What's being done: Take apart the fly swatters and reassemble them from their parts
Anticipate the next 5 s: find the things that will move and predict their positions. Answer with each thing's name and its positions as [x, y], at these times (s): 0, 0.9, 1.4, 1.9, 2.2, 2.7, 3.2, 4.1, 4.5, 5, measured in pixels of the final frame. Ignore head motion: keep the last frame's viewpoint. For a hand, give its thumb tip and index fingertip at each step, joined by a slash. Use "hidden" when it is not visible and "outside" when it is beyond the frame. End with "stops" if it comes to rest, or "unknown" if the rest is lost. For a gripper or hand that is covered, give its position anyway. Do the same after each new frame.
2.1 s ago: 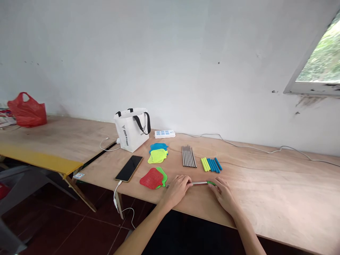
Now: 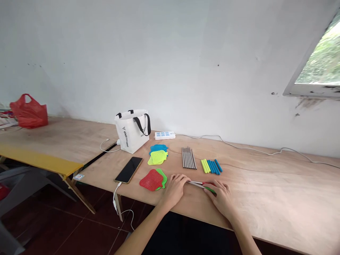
left hand: [180, 185]/[192, 183] [186, 182]/[188, 184] [189, 186]/[191, 183] [184, 184]/[189, 179] [184, 183]/[187, 175] [184, 183]/[187, 179] [185, 183]/[187, 182] [183, 184]/[187, 179] stops
right hand: [205, 188]/[202, 186] [211, 189]/[206, 184] [209, 188]/[205, 184] [208, 189]/[207, 186] [208, 188]/[209, 177] [207, 189]/[207, 180] [207, 189]/[206, 180] [207, 188]/[208, 185] stops

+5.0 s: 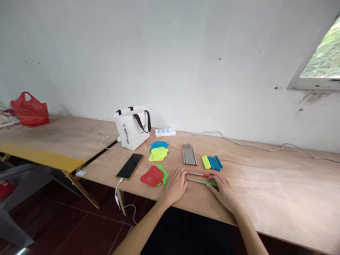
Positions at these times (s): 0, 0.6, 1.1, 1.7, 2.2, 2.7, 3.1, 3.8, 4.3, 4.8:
metal rod with red handle: [197, 174] [196, 173] [197, 173] [197, 169] [198, 168] [199, 168] [203, 170] [206, 170] stops
left hand: [184, 180]/[188, 175] [184, 180]/[189, 174] [185, 179]/[189, 173] [186, 179]/[189, 169] [186, 178]/[188, 164] [186, 178]/[187, 166] [189, 181]/[193, 169] [190, 182]/[194, 170] [188, 180]/[190, 172] [189, 180]/[190, 174]
right hand: [208, 184]/[207, 179] [208, 184]/[204, 177] [208, 184]/[204, 176] [207, 184]/[206, 174] [208, 184]/[207, 173] [203, 184]/[206, 169] [202, 185]/[205, 170] [204, 182]/[207, 168] stops

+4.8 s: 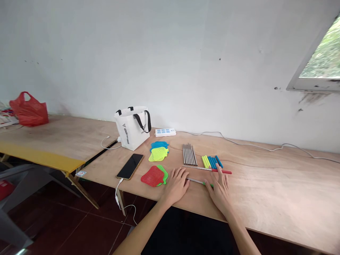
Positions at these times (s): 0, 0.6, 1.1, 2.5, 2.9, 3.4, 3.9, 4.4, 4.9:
red fly swatter head: [152, 176] [152, 176] [152, 176] [152, 176] [152, 176] [155, 175] [164, 161] [170, 160] [169, 159]
metal rod with red handle: [207, 169] [205, 169] [205, 173] [206, 171] [206, 171] [211, 172] [213, 171] [214, 172] [208, 171]
left hand: [189, 180]/[190, 174] [188, 180]/[190, 174] [188, 181]/[190, 174] [185, 170]/[187, 172] [176, 164]/[176, 162] [157, 180]/[153, 167] [162, 159]/[161, 160] [167, 155]/[164, 160] [166, 155]/[163, 159]
right hand: [205, 181]/[208, 168] [205, 181]/[209, 168] [205, 182]/[206, 170] [206, 181]/[205, 172] [206, 180]/[203, 174] [208, 179]/[204, 175] [210, 178]/[206, 172] stops

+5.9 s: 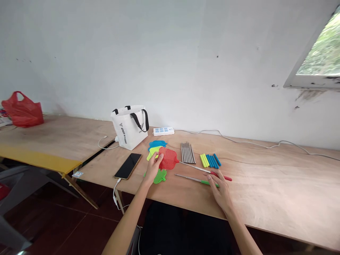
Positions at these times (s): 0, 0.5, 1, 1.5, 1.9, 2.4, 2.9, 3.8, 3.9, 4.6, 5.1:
red fly swatter head: [167, 159] [168, 159] [174, 161] [186, 169] [186, 171] [186, 172] [187, 173] [190, 173] [188, 171] [182, 168] [188, 171]
metal rod with red handle: [206, 171] [207, 172] [211, 175] [225, 183] [220, 177] [225, 179] [227, 179] [232, 183] [228, 183] [222, 179] [229, 181]
left hand: [165, 154]/[162, 158] [165, 154]/[162, 158] [172, 159]/[171, 159] [183, 166]/[185, 163] [184, 167]/[186, 166] [184, 168]/[186, 167] [184, 169]/[188, 166] [186, 169]/[189, 167] [185, 168]/[188, 165] [180, 164]/[182, 163] [184, 168]/[187, 167]
right hand: [209, 177]/[203, 175] [209, 177]/[203, 177] [208, 178]/[208, 177] [207, 178]/[201, 173] [206, 180]/[203, 166] [207, 180]/[203, 166] [207, 180]/[204, 166] [210, 183]/[202, 168] [207, 182]/[199, 168] [206, 177]/[203, 176] [209, 177]/[206, 180]

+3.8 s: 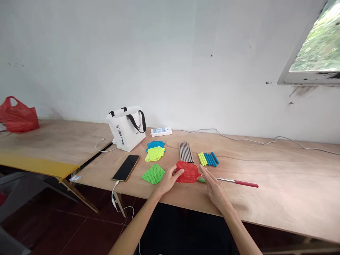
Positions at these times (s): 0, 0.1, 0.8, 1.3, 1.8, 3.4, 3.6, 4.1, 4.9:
red fly swatter head: [188, 172] [186, 171] [178, 169] [184, 171] [177, 166] [163, 168] [162, 169] [161, 172] [161, 172]
green fly swatter head: [154, 174] [154, 174] [154, 174] [154, 174] [154, 174] hidden hidden [149, 181] [147, 183]
metal rod with red handle: [228, 181] [225, 181] [219, 177] [225, 179] [217, 178] [201, 175] stops
left hand: [184, 169]/[187, 166] [182, 168]/[186, 165] [177, 164]/[180, 162] [182, 167]/[185, 166] [175, 162]/[177, 163] unknown
right hand: [208, 182]/[200, 167] [205, 181]/[197, 167] [204, 176]/[202, 175] [207, 176]/[204, 179] [203, 178]/[198, 172] [198, 182]/[193, 180] [197, 182]/[194, 181] [199, 181]/[194, 176] [199, 180]/[197, 182]

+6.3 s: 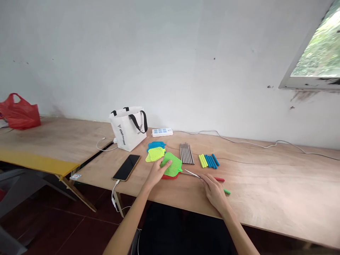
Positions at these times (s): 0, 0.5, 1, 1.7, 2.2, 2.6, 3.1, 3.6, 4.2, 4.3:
green fly swatter head: [172, 164] [178, 169] [184, 173] [182, 172] [182, 172] [184, 174] [183, 172] [183, 173] [185, 174] [183, 172]
metal rod with green handle: [207, 181] [211, 183] [211, 183] [213, 183] [215, 184] [216, 185] stops
left hand: [171, 160]/[172, 159] [178, 163]/[178, 159] [184, 168]/[183, 166] [181, 166]/[180, 165] [181, 167]/[181, 164] [184, 169]/[185, 166] [182, 167]/[182, 165] stops

